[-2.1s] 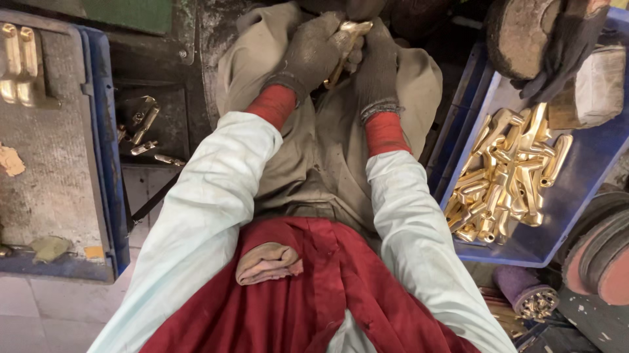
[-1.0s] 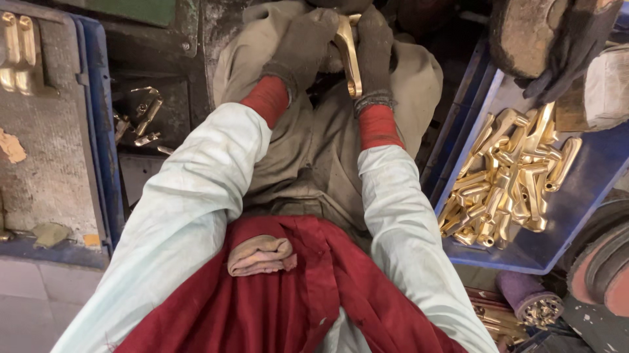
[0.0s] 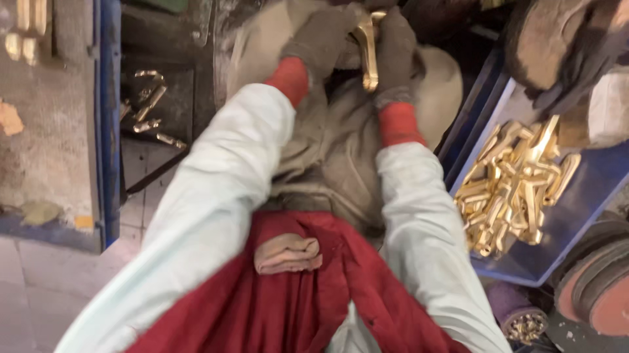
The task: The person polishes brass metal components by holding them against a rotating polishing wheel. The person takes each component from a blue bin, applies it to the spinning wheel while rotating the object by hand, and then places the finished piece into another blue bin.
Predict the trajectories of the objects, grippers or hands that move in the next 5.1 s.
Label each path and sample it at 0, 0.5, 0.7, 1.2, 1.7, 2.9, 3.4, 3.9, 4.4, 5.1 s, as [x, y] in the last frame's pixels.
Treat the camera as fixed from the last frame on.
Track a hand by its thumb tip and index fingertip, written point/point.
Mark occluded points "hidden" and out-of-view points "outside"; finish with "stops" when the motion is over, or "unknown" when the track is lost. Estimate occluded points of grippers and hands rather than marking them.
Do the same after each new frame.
brass lever handle: [368, 47] [362, 50] [370, 30] [370, 32] [367, 33] [369, 38] [375, 28] [360, 39] [382, 18] [358, 31]
left hand: [355, 30]/[350, 27] [357, 76]/[366, 75] [372, 65]/[384, 56] [378, 62]/[371, 57] [377, 65]/[366, 65] [346, 60]/[342, 60] [369, 51]/[363, 30] [342, 86]/[360, 86] [358, 34]/[360, 23] [343, 58]/[334, 60]
right hand: [371, 21]/[371, 17] [368, 64]/[367, 48] [365, 52]/[366, 30] [370, 46]/[365, 41] [375, 41]/[373, 39] [378, 47]/[380, 54] [385, 24]/[389, 6] [376, 48]/[376, 43] [380, 28]/[381, 18] [368, 34]/[363, 35]

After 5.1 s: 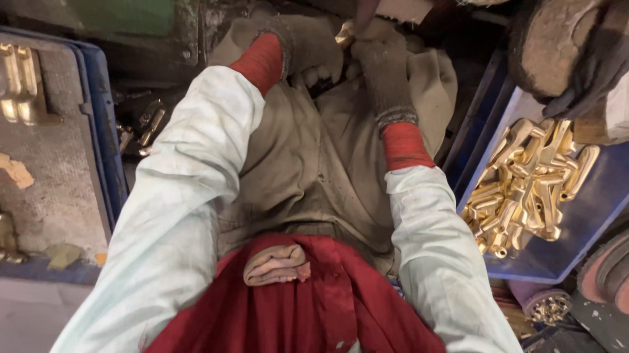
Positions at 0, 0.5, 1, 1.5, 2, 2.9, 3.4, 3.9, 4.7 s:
brass lever handle: [345, 35] [358, 81] [323, 56] [329, 30] [334, 42] [345, 39] [345, 39] [345, 42] [357, 30]
polishing compound bar wrapped in dark glove: [593, 67] [485, 58] [413, 52] [361, 48] [596, 0] [588, 47] stops
left hand: [332, 64]/[323, 66] [332, 66]/[348, 51] [288, 36]/[304, 34] [321, 21]/[331, 25] [300, 14]/[317, 25] [312, 9]/[320, 25] [319, 10]/[326, 25] [322, 12]/[328, 23] [340, 21]/[337, 23]
right hand: [355, 38]/[350, 40] [361, 87]/[383, 68] [576, 26]/outside [339, 46]/[364, 33] [546, 19]/outside [351, 54]/[366, 43] [346, 53]/[362, 47] [339, 49]/[346, 49] [341, 44]/[342, 46]

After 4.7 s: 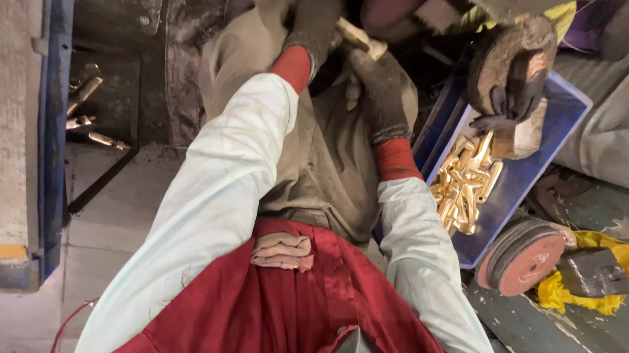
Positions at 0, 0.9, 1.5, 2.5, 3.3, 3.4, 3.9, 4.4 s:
brass lever handle: [360, 38] [355, 35] [364, 53] [377, 51] [388, 50] [378, 77] [384, 92] [377, 56]
left hand: [337, 23]/[333, 24] [329, 20]/[324, 15] [350, 67]/[355, 47] [346, 72]/[341, 74] [370, 58]/[356, 68] [363, 51]/[354, 55] [354, 71]/[360, 76] [362, 46]/[369, 50]
right hand: [358, 52]/[354, 53] [356, 45]/[350, 59] [358, 57]/[366, 45] [373, 62]/[370, 46] [393, 65]/[385, 54] [381, 105]/[371, 88] [422, 96]/[404, 91] [409, 43]/[393, 51]

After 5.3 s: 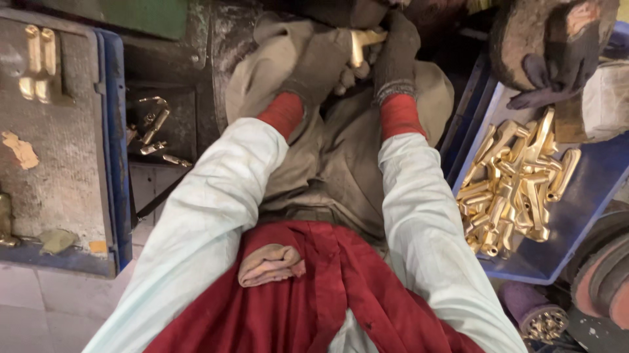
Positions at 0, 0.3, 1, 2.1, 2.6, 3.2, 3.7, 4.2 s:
brass lever handle: [363, 43] [360, 34] [349, 41] [375, 44] [372, 39] [370, 37] [372, 41] [376, 45]
left hand: [348, 28]/[363, 39] [348, 28]/[363, 42] [336, 19]/[353, 43] [365, 39]/[368, 28] [364, 41]/[366, 36] [367, 45]/[368, 39] [364, 47]/[363, 36] [361, 41]/[364, 43]
right hand: [399, 8]/[385, 17] [395, 17]/[386, 24] [378, 16]/[381, 16] [370, 57]/[388, 24] [378, 53]/[392, 37] [385, 37]/[384, 43] [391, 35]/[387, 46] [398, 39]/[390, 47]

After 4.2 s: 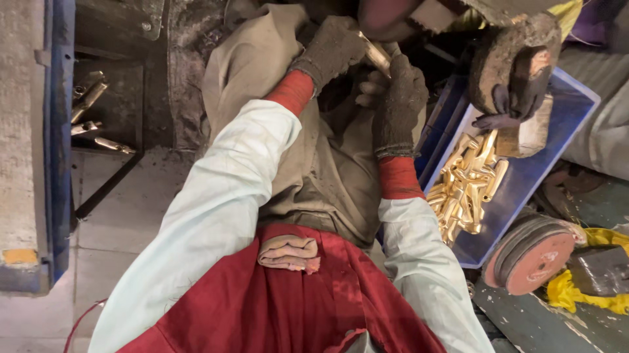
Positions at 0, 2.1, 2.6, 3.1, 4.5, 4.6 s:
polishing compound bar wrapped in dark glove: [528, 84] [528, 84] [528, 84] [515, 94] [370, 72] [372, 70]
right hand: [402, 57]/[391, 61] [297, 103]/[292, 111] [302, 113]/[294, 112] [482, 117]/[500, 101] [378, 83]/[371, 74] [378, 81]/[374, 67]

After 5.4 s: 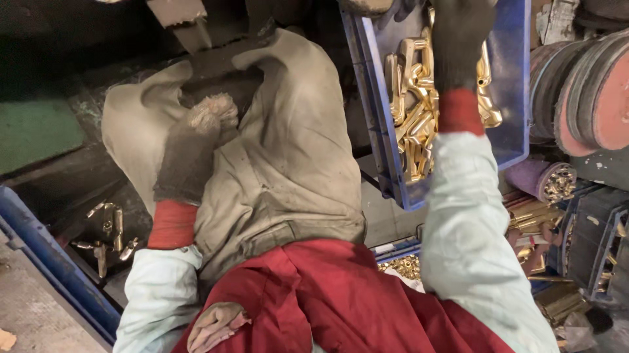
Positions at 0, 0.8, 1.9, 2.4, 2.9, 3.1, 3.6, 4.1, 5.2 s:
brass lever handle: hidden [376, 97] [266, 79] [264, 78] [268, 85] [267, 85] [266, 87] [268, 88] [265, 91]
left hand: [215, 114]/[225, 96] [282, 119]/[289, 91] [260, 94]/[254, 80] [256, 88]/[252, 74] [258, 84]/[255, 74] [257, 85]/[254, 72] [255, 82]/[254, 71] [256, 77]/[256, 66] [268, 67]/[266, 64]

